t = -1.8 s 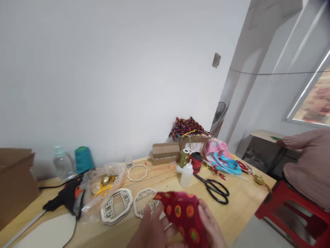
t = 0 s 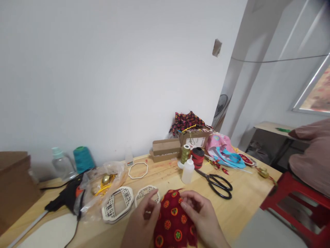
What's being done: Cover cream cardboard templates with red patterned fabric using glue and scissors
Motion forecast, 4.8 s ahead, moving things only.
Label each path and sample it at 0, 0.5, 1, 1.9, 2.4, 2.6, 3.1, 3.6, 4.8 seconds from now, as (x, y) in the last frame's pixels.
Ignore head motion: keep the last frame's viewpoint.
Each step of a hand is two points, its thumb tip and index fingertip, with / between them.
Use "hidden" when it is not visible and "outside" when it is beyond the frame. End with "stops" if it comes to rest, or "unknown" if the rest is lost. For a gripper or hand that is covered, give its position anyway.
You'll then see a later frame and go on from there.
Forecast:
red patterned fabric piece: (174, 220) (169, 224) (166, 226) (168, 217) (173, 216) (171, 220) (157, 213) (160, 218) (157, 221)
left hand: (160, 202)/(158, 191) (168, 210)/(172, 205) (162, 209)/(156, 220) (164, 205)/(164, 215) (170, 211)/(175, 212) (160, 204)/(158, 216) (153, 194)/(156, 189) (156, 195)/(160, 193) (158, 200)/(170, 200)
right hand: (182, 202)/(179, 197) (180, 212)/(176, 212) (167, 210)/(163, 205) (172, 205)/(166, 206) (179, 195)/(179, 202) (211, 176)/(209, 178) (231, 163)/(229, 161) (169, 198)/(170, 202) (159, 222)/(154, 228)

